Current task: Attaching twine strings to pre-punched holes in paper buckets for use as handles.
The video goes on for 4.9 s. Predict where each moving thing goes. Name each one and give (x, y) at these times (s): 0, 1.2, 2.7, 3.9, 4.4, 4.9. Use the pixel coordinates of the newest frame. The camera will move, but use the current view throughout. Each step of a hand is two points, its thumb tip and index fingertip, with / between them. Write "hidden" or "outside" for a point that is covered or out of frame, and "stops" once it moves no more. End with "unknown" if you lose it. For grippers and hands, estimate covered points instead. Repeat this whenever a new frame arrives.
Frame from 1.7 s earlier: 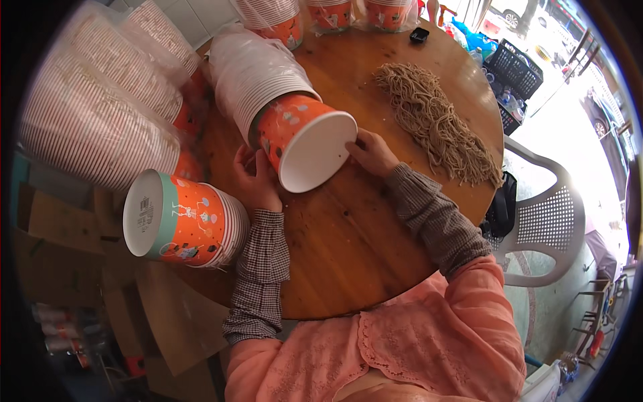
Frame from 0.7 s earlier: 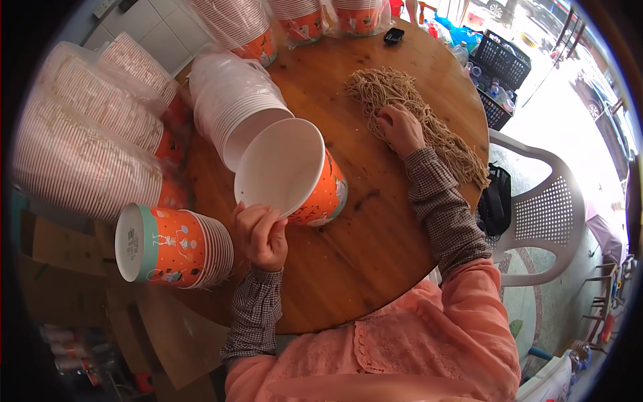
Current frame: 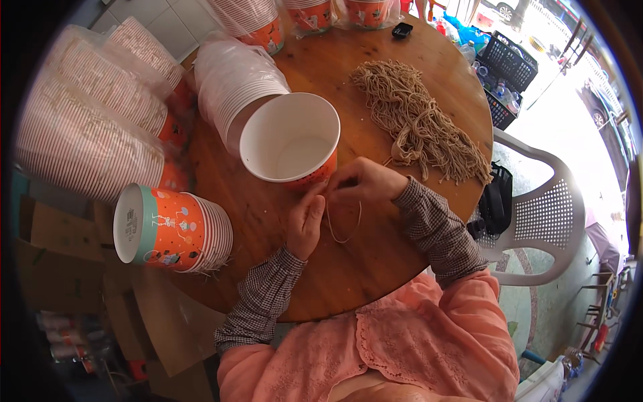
orange paper bucket: (291, 141) (291, 141) (291, 141) (318, 147) (299, 148) (302, 147)
twine string: (342, 226) (360, 152) (353, 146) (382, 162) (343, 153) (363, 137)
left hand: (322, 197)/(325, 181) (329, 198)/(332, 203) (318, 202)/(321, 209) (315, 197)/(316, 192) (335, 191)/(324, 176) (317, 203)/(311, 192)
right hand: (339, 198)/(336, 198) (347, 191)/(346, 192) (338, 203)/(335, 203) (385, 120)/(378, 120) (351, 159)/(349, 157) (335, 190)/(337, 188)

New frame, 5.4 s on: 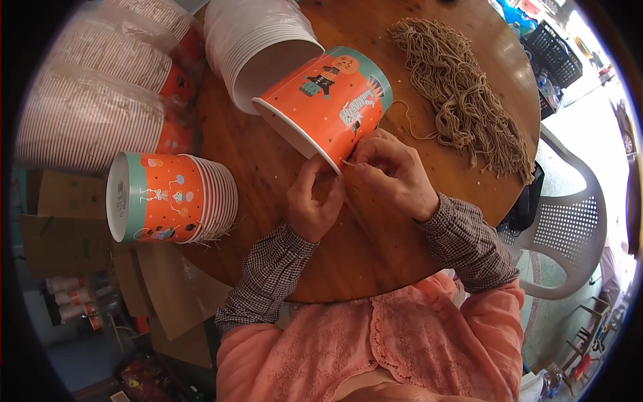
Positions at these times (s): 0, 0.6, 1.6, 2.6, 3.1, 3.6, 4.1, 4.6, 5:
orange paper bucket: (325, 107) (318, 107) (300, 100) (298, 101) (299, 102) (303, 105) (310, 104) stops
twine string: (403, 105) (397, 103) (399, 146) (350, 157) (347, 157) (346, 161) (352, 185) (363, 171) (363, 176)
left hand: (340, 177)/(330, 151) (336, 171)/(338, 164) (324, 166)/(327, 150) (322, 167)/(322, 161) (325, 167)/(324, 160) (313, 169)/(316, 160) (343, 181)/(343, 164) (329, 173)/(327, 161) (332, 175)/(331, 166)
right hand: (362, 171)/(363, 167) (353, 170)/(354, 162) (355, 174)/(350, 161) (352, 184)/(355, 167) (352, 173)/(354, 163) (371, 165)/(367, 161) (358, 180)/(353, 167) (349, 180)/(351, 169) (349, 183)/(353, 174)

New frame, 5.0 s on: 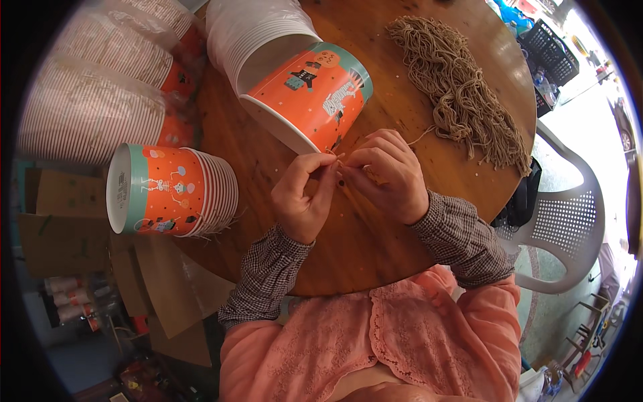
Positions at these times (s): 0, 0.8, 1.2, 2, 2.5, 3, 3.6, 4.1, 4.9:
orange paper bucket: (308, 96) (314, 97) (317, 98) (321, 97) (323, 99) (328, 99) (325, 98) (333, 90) (335, 151)
twine string: (364, 166) (361, 158) (342, 159) (344, 164) (360, 160) (361, 161) (348, 155) (342, 153) (371, 81)
left hand: (333, 166)/(332, 157) (328, 162)/(334, 161) (332, 163)/(342, 163) (332, 165)/(339, 162) (322, 164)/(332, 160) (333, 167)/(341, 161) (319, 159)/(323, 157) (320, 154)/(323, 149) (290, 100)/(299, 80)
right hand: (350, 173)/(354, 163) (352, 168)/(355, 155) (349, 175)/(350, 159) (356, 156)/(354, 155) (350, 169)/(348, 159) (354, 170)/(353, 159) (362, 157)/(364, 152) (359, 160)/(359, 158) (397, 88)/(394, 68)

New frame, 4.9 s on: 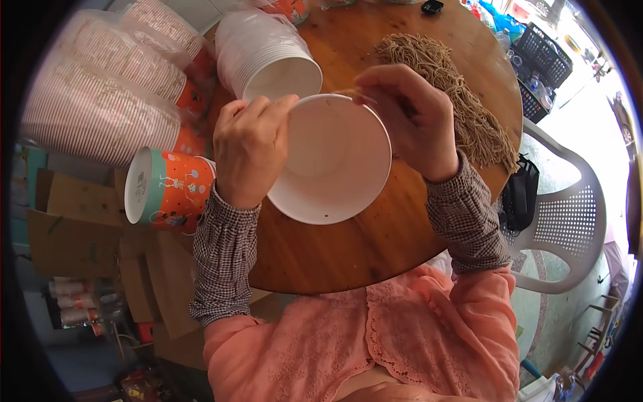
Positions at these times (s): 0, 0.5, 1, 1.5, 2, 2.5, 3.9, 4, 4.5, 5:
orange paper bucket: (328, 159) (344, 174) (344, 172) (344, 174) (337, 134) (337, 130) (337, 130) (337, 130) (337, 130) (332, 134)
twine string: (344, 92) (345, 97) (345, 100) (355, 84) (350, 51) (375, 103) (387, 145) (387, 145) (384, 142) (372, 135)
left hand: (285, 113)/(292, 97) (332, 94)/(332, 85) (344, 93)/(346, 90) (353, 104)/(354, 102) (319, 82)/(317, 75) (379, 198)/(384, 167) (376, 213)/(369, 222) (376, 213)/(369, 221) (358, 205)/(357, 196) (356, 182)/(362, 163)
right hand: (366, 96)/(361, 80) (326, 82)/(328, 72) (358, 91)/(363, 87) (362, 52)/(360, 60) (409, 34)/(384, 43) (420, 108)/(406, 111) (384, 230)/(385, 225) (383, 229)/(385, 223) (377, 210)/(381, 206) (371, 189)/(375, 184)

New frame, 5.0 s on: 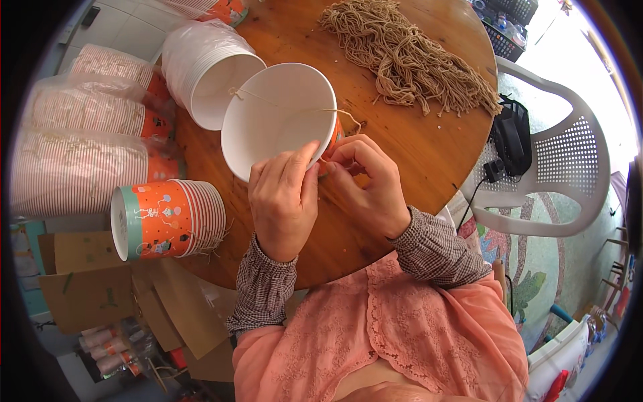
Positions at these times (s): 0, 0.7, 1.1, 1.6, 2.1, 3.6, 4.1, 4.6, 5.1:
orange paper bucket: (281, 121) (285, 118) (282, 119) (288, 118) (305, 114) (305, 114) (305, 114) (305, 114) (340, 120)
twine string: (320, 111) (323, 112) (322, 113) (299, 113) (298, 123) (303, 117) (333, 155) (314, 142) (341, 130)
left hand: (315, 163)/(314, 142) (318, 165)/(321, 144) (317, 166)/(314, 158) (321, 167)/(313, 167) (288, 145)/(285, 141) (319, 155)/(318, 157) (329, 175)/(320, 157) (320, 161)/(316, 155) (290, 135)/(304, 143)
right hand: (333, 167)/(337, 161) (334, 163)/(338, 156) (343, 161)/(338, 150) (314, 126)/(311, 118) (315, 154)/(308, 148) (353, 168)/(348, 149) (360, 130)/(360, 127) (360, 127)/(364, 119) (369, 128)/(366, 122)

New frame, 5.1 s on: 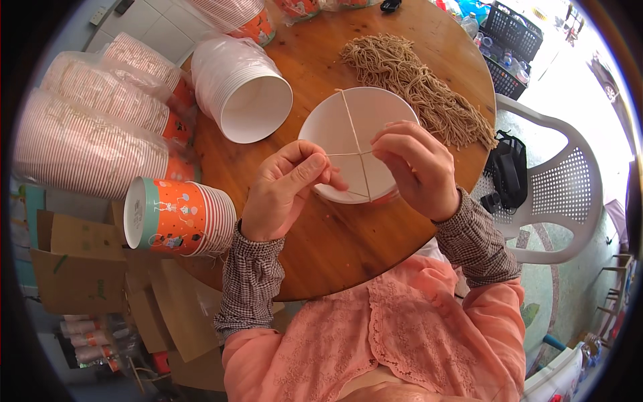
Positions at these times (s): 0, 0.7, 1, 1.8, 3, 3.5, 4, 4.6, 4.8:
orange paper bucket: (359, 145) (344, 140) (342, 137) (343, 145) (344, 139) stops
twine string: (360, 153) (335, 145) (333, 141) (328, 158) (328, 155) (319, 163) (327, 160) (339, 152) (336, 145)
left hand: (318, 152)/(328, 161) (307, 152)/(313, 141) (317, 154)/(320, 142) (322, 161)/(322, 151) (319, 158)/(322, 156) (305, 151)/(319, 151) (306, 167)/(301, 161) (324, 162)/(321, 150) (342, 156)/(339, 153)
right hand: (383, 153)/(381, 148) (368, 140)/(367, 135) (352, 177)/(339, 169) (337, 162)/(331, 150) (337, 155)/(334, 147) (330, 163)/(328, 152) (348, 158)/(348, 155) (356, 145)/(357, 138) (349, 148)/(345, 138)

